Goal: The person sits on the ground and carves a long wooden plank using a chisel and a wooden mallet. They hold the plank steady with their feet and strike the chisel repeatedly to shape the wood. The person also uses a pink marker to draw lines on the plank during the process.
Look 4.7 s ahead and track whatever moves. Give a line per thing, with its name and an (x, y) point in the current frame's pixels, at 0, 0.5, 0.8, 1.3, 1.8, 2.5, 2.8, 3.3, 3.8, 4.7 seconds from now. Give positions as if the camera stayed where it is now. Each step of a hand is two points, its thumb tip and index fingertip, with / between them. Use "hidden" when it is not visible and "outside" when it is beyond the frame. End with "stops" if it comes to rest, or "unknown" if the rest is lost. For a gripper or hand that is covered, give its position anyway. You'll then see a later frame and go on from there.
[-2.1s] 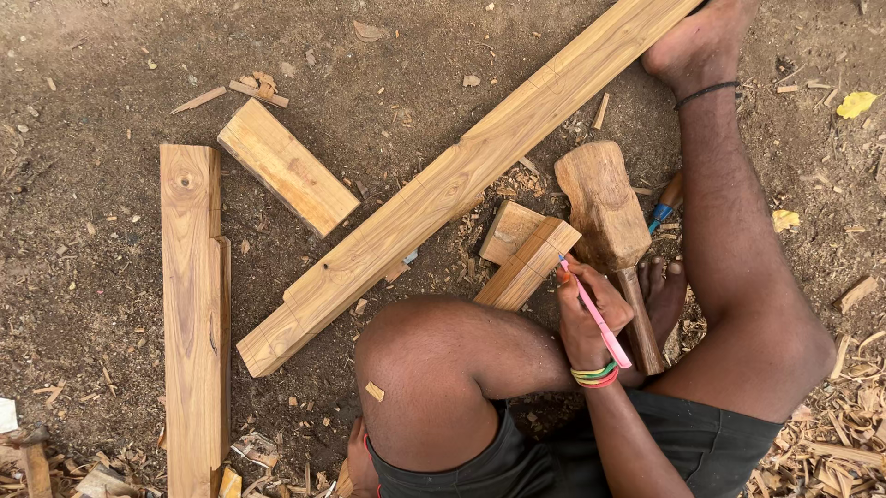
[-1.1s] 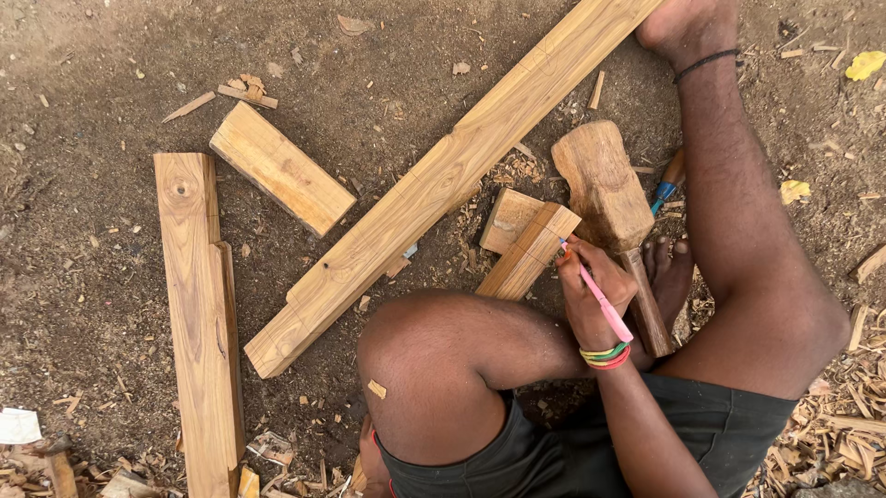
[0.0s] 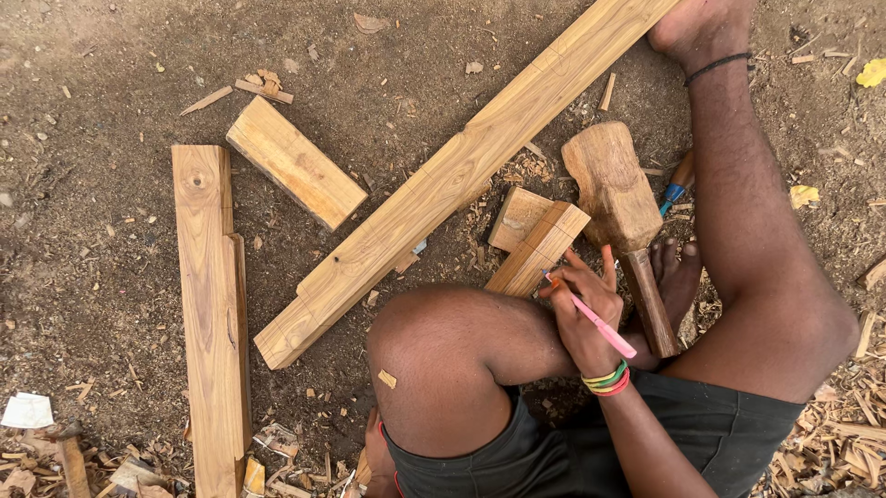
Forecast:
pink marker pen: (592, 317) (629, 351) (745, 477) outside outside (784, 442) stops
chisel with dark brown handle: hidden hidden hidden (794, 392) (794, 392) (794, 392) (790, 397) (789, 383) (828, 418) outside
narrow wooden plank with marked lines: (537, 253) (538, 242) (534, 228) (465, 159) (481, 185) (446, 181) (410, 153) (401, 166) (430, 168) hidden
left hand: (406, 416)/(397, 404) (409, 412)/(400, 394) (408, 398)/(402, 389) (402, 377)/(389, 369) (422, 368)/(409, 354) (582, 340)/(581, 315) (444, 362)/(439, 339) (354, 398)/(345, 378) (353, 401)/(345, 378) outside/(694, 345)
right hand: (563, 283)/(555, 279) (579, 261)/(569, 258) (646, 247)/(642, 233) (688, 279)/(669, 253) (791, 357)/(804, 321) (665, 334)/(665, 345) (718, 345)/(721, 360) (700, 333)/(707, 346) (729, 357)/(716, 374) (596, 372)/(576, 370)

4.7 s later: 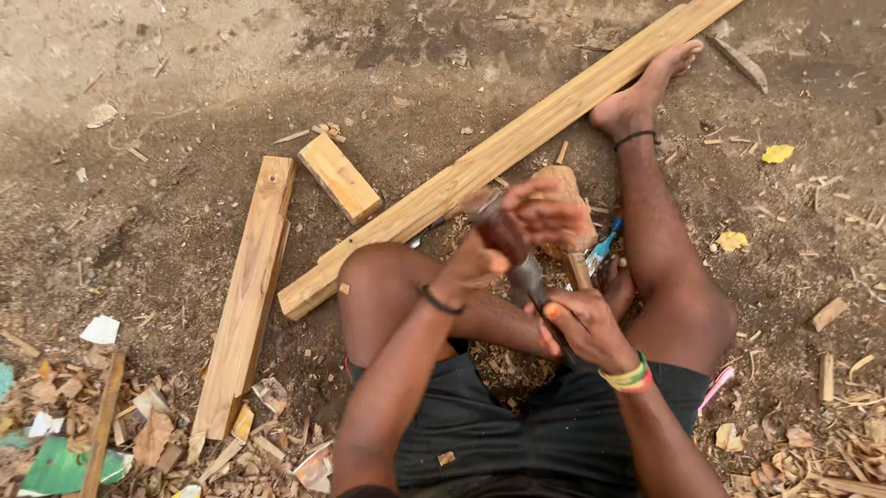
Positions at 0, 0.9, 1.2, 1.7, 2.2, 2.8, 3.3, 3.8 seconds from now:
chisel with dark brown handle: (522, 270) (521, 194) (531, 211) (514, 211) (526, 214) (533, 208) (526, 216) (510, 219)
wooden mallet: (565, 225) (565, 225) (570, 214) (589, 219) (600, 233) (743, 278) (875, 335) (621, 227)
left hand: (504, 265)/(554, 186) (573, 243)/(553, 208) (579, 265)/(563, 230) (568, 250)/(545, 214) (570, 233)/(564, 214) (574, 224)/(553, 200) (576, 229)/(571, 211) (563, 231)/(562, 199)
right hand: (549, 305)/(537, 309) (572, 291)/(602, 281) (572, 295)/(598, 283) (607, 276)/(593, 279) (604, 288)/(602, 288) (657, 364)/(672, 346) (695, 65)/(664, 58) (666, 298)/(703, 274)

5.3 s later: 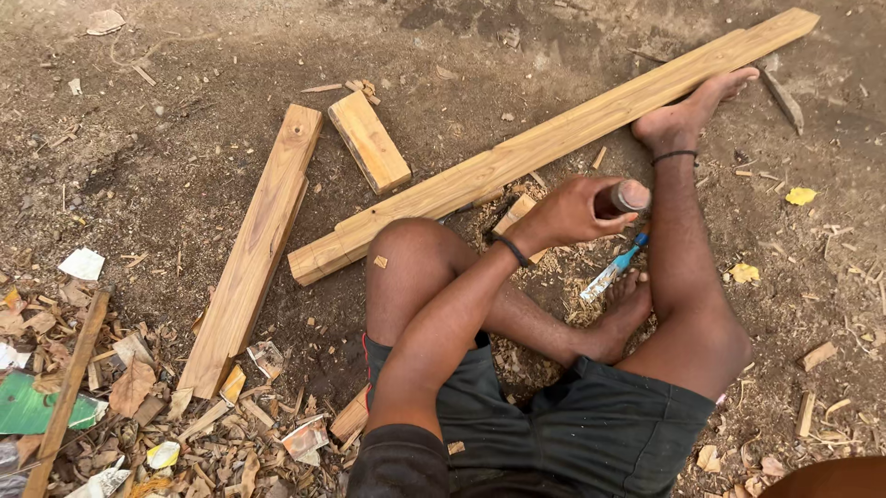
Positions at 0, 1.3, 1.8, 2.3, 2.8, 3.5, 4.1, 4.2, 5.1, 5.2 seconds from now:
chisel with dark brown handle: (617, 201) (623, 241) (589, 223) (583, 221) (550, 192) (608, 220) (600, 191) (596, 189) (606, 210) (588, 197)
wooden mallet: hidden (875, 371) (750, 302) (667, 256) outside outside (856, 426) outside (873, 277) (877, 402)
left hand: (635, 223)/(634, 194) (637, 269)/(639, 245) (607, 239)/(606, 216) (604, 254)/(606, 226) (583, 191)/(565, 194) (627, 237)/(628, 209) (626, 215)/(620, 205) (623, 212)/(617, 200) (628, 228)/(623, 204) (616, 211)/(612, 189)
right hand: (753, 78)/(722, 70) (759, 320)/(769, 311) (762, 84)/(735, 76) (682, 289)/(723, 270) (750, 377)/(759, 387) (748, 111)/(726, 92) (761, 82)/(731, 74) (762, 81)/(732, 76) (760, 367)/(778, 371) (791, 345)/(798, 356)

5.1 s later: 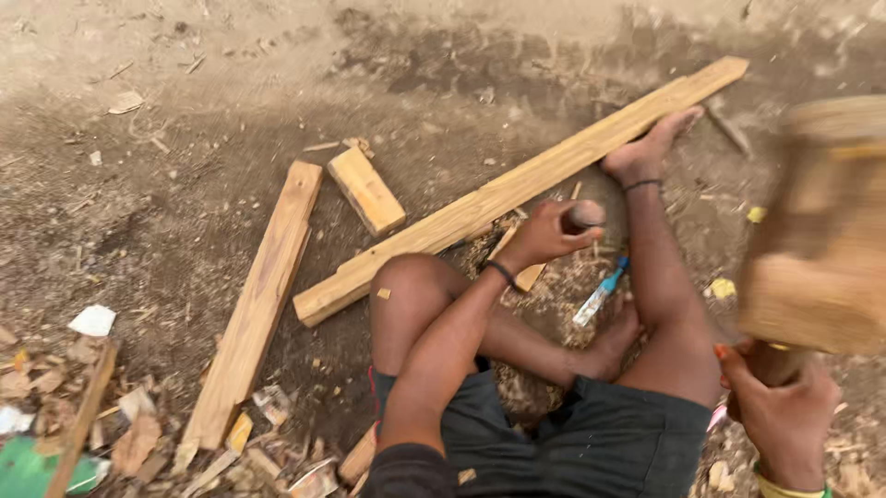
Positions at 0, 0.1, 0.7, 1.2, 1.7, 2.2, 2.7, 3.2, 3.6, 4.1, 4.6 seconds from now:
chisel with dark brown handle: (579, 219) (561, 208) (582, 218) (534, 210) (556, 218) (559, 221) (577, 234) (583, 238) (575, 225) (541, 192) (570, 240)
wooden mallet: (813, 256) (836, 369) (667, 265) (733, 324) (730, 324) (727, 319) (727, 319) (725, 323) (723, 319) (722, 320) (830, 406)
left hand: (600, 233)/(594, 212) (587, 218)/(582, 199) (601, 242)/(600, 223) (560, 220)/(545, 218) (579, 232)/(570, 225) (582, 233)/(575, 226) (592, 252)/(594, 220) (601, 256)/(600, 235) (596, 246)/(588, 235) (567, 204)/(557, 207) (587, 262)/(581, 246)
right hand: (731, 347)/(748, 352) (755, 325)/(764, 337) (664, 366)/(681, 368) (669, 399)/(673, 406) (668, 395)/(676, 403) (670, 392)/(677, 401) (670, 391)/(679, 401) (685, 114)/(663, 104) (701, 105)/(676, 93) (698, 105)/(678, 96) (705, 103)/(687, 98)

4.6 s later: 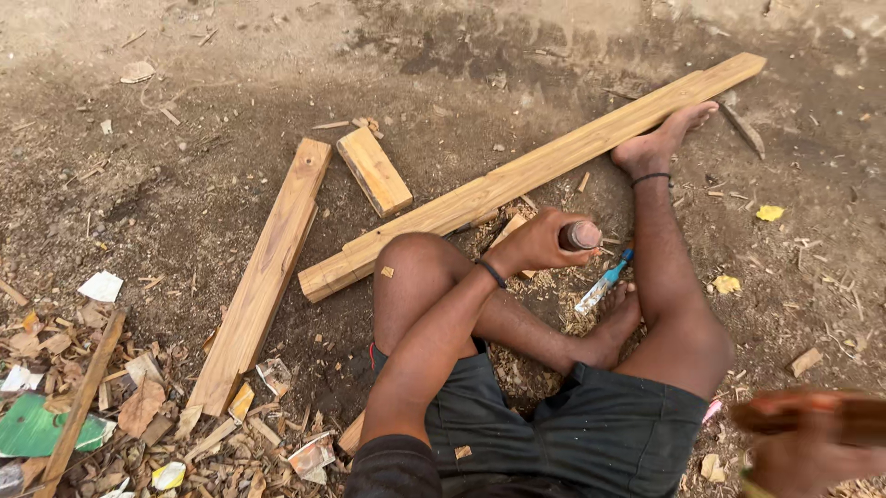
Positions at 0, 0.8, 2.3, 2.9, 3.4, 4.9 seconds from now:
chisel with dark brown handle: (576, 237) (571, 255) (584, 224) (602, 243) (585, 208) (583, 236)
wooden mallet: (824, 415) (709, 279) (759, 332) (815, 397) hidden (783, 298)
left hand: (592, 259)/(587, 243) (583, 280)/(584, 260) (607, 243)/(602, 227) (614, 264)/(611, 246) (606, 227)/(598, 211) (604, 254)/(602, 231)
right hand: (716, 108)/(697, 104) (673, 368)/(698, 360) (713, 106)/(685, 94) (721, 104)/(691, 91) (708, 106)/(680, 92) (695, 383)/(718, 388)

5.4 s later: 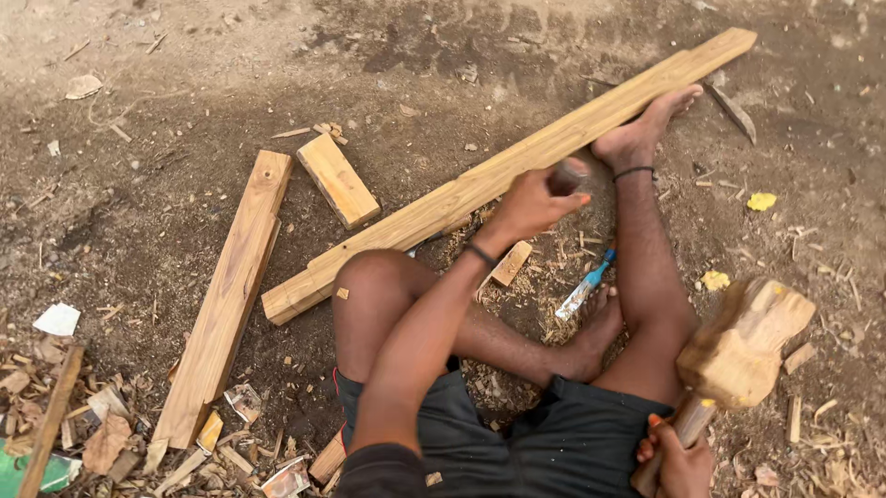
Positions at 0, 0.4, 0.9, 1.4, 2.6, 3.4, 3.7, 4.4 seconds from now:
chisel with dark brown handle: (565, 178) (535, 220) (521, 200) (548, 214) (515, 254) (552, 239) (574, 252) (548, 214)
wooden mallet: (738, 354) (754, 356) (759, 350) (834, 370) (788, 331) (758, 363) (762, 363) (763, 350)
left hand: (584, 195)/(577, 177) (564, 233)/(545, 231) (549, 213)/(538, 215) (573, 236)/(565, 230) (547, 259)/(536, 250) (578, 258)/(566, 240) (592, 272)/(587, 250) (573, 231)/(568, 218)
right hand: (654, 418)/(663, 424) (679, 113)/(659, 99) (700, 91)/(669, 86) (696, 97)/(672, 88) (677, 412)/(694, 422) (667, 416)/(664, 417) (689, 101)/(667, 87) (701, 88)/(685, 82)

